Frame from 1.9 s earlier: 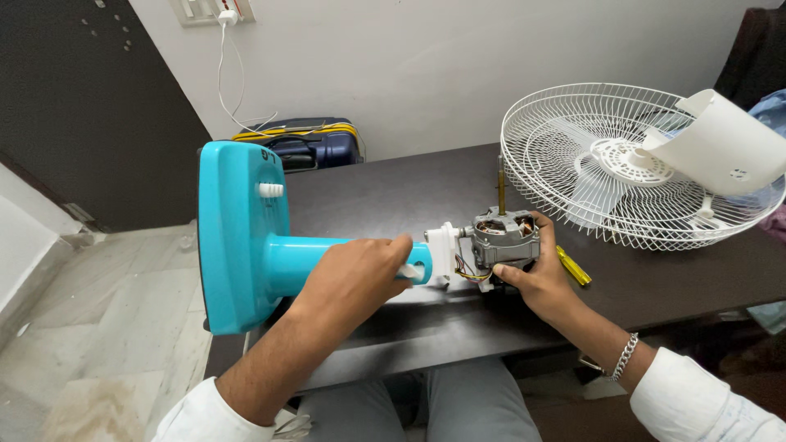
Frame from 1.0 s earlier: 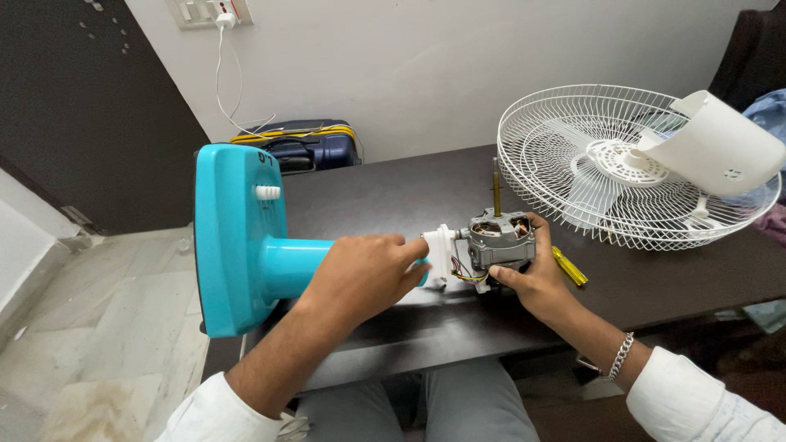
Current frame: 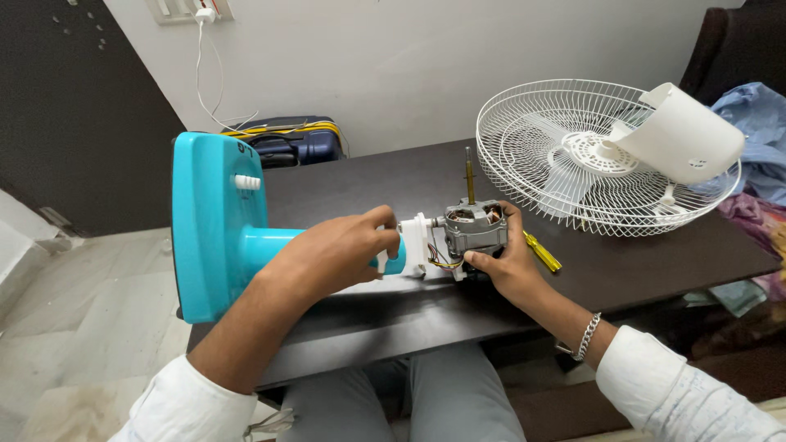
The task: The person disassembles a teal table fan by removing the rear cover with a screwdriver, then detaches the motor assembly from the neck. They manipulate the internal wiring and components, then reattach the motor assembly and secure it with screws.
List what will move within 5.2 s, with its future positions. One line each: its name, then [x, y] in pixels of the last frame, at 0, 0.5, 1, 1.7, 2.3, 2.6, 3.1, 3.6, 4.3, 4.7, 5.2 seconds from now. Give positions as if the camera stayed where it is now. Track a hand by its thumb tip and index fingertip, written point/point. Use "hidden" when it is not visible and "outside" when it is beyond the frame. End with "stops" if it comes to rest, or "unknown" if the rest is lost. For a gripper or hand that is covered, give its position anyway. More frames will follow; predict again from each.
left hand: [376, 274]/[392, 256] [379, 274]/[395, 247] [390, 279]/[402, 247] [378, 272]/[377, 245] [380, 286]/[390, 230] [386, 278]/[393, 226] [396, 272]/[393, 227] [390, 267]/[389, 227] stops
right hand: [467, 256]/[490, 206] [467, 255]/[491, 205] [466, 253]/[490, 204] [467, 253]/[491, 204] [468, 256]/[492, 205] [469, 255]/[493, 205] [468, 254]/[492, 205] [462, 259]/[492, 205] [512, 247]/[522, 235] [572, 251]/[577, 242] [553, 248]/[570, 226]

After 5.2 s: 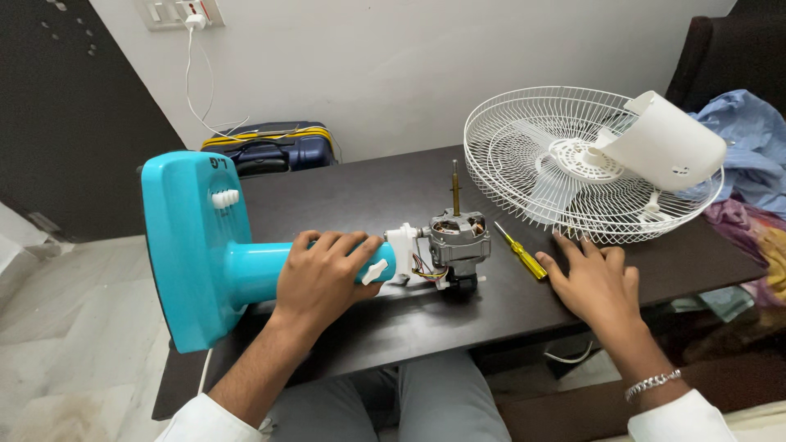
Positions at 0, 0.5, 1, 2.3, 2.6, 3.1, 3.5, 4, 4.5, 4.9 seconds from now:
brass-coloured bolt: hidden [564, 241] [567, 264] [516, 248] [512, 249] [537, 241] [523, 245] [442, 307] [433, 296] [431, 292]
small metal nut: hidden hidden [560, 260] hidden [512, 248] [538, 240] [527, 246] [440, 307] [430, 296] [428, 291]
right hand: [541, 257]/[559, 235] [546, 261]/[565, 251] [571, 269]/[574, 251] [528, 248]/[522, 263] [515, 256]/[503, 263] [537, 241]/[533, 257] [521, 249]/[520, 260] [448, 305]/[450, 309] [429, 308]/[438, 304] [431, 301]/[438, 303]

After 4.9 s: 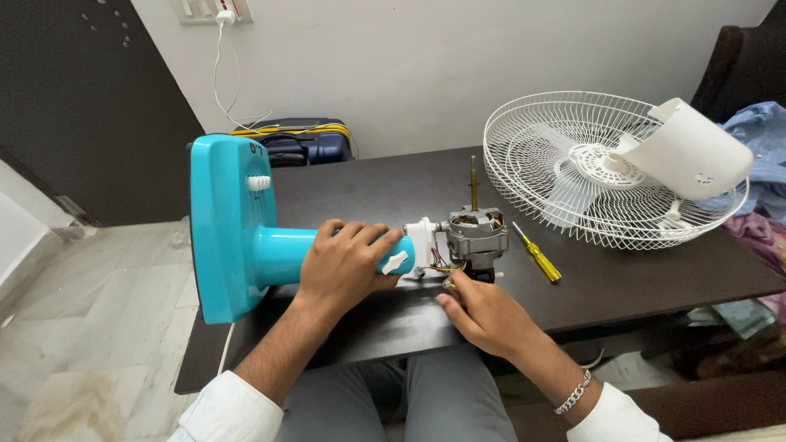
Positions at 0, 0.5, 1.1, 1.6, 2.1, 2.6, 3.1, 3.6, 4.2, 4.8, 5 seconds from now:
brass-coloured bolt: [450, 285] [443, 269] [445, 249] [439, 252] [443, 339] [460, 329] [440, 281] [414, 264] [409, 262] stops
small metal nut: [447, 284] [439, 267] [437, 249] [432, 276] [427, 301] [443, 295] [440, 296] hidden hidden hidden hidden
right hand: [450, 293]/[455, 297] [444, 279]/[453, 284] [443, 254]/[453, 260] [444, 249]/[455, 261] [439, 337]/[448, 323] [448, 352]/[460, 319] [450, 293]/[449, 281] [419, 278]/[418, 264] [408, 269]/[409, 258] stops

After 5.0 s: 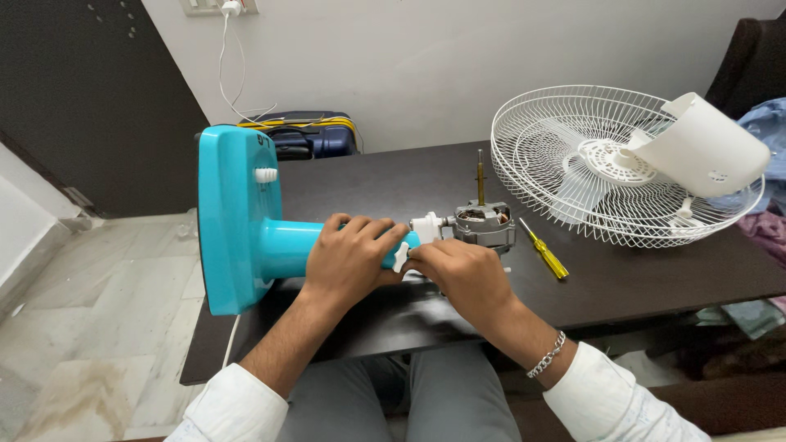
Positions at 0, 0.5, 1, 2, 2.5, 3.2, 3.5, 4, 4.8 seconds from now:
white wing knob: [400, 255] [400, 255] [400, 255] [400, 255] [400, 255] [400, 242] [401, 239] hidden hidden
left hand: [399, 275]/[402, 227] [400, 275]/[403, 227] [403, 268]/[403, 227] [400, 274]/[401, 227] [411, 290]/[402, 227] [413, 272]/[391, 233] [406, 278]/[412, 221] [397, 275]/[406, 236] [389, 263]/[403, 225]
right hand: [409, 266]/[417, 257] [440, 285]/[441, 271] [446, 295]/[456, 289] [443, 287]/[418, 270] [436, 284]/[410, 258] [431, 279]/[411, 251] [427, 283]/[411, 252] [430, 284]/[426, 275] [413, 267]/[403, 259]

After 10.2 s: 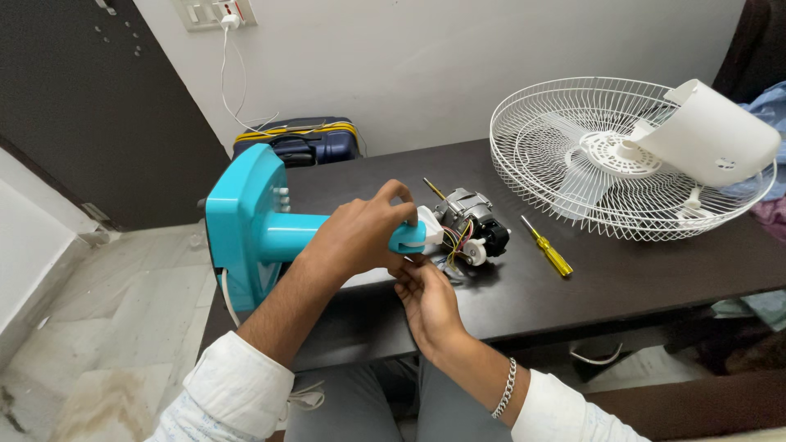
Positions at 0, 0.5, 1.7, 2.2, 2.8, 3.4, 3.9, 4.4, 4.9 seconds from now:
teal fan base and neck: [264, 236] [263, 235] [264, 237] [263, 237] [265, 237] [278, 215] [281, 216] [278, 218] [274, 222]
left hand: [396, 262]/[406, 222] [394, 267]/[405, 222] [398, 267]/[406, 223] [394, 266]/[405, 222] [393, 264]/[406, 223] [383, 259]/[396, 226] [380, 254]/[364, 261] [390, 233]/[391, 226] [398, 228]/[398, 226]
right hand: [416, 264]/[403, 254] [406, 273]/[403, 249] [404, 269]/[405, 247] [400, 268]/[399, 247] [398, 272]/[401, 248] [446, 245]/[455, 236] [469, 205]/[491, 196] [457, 224]/[482, 199] [458, 230]/[489, 198]

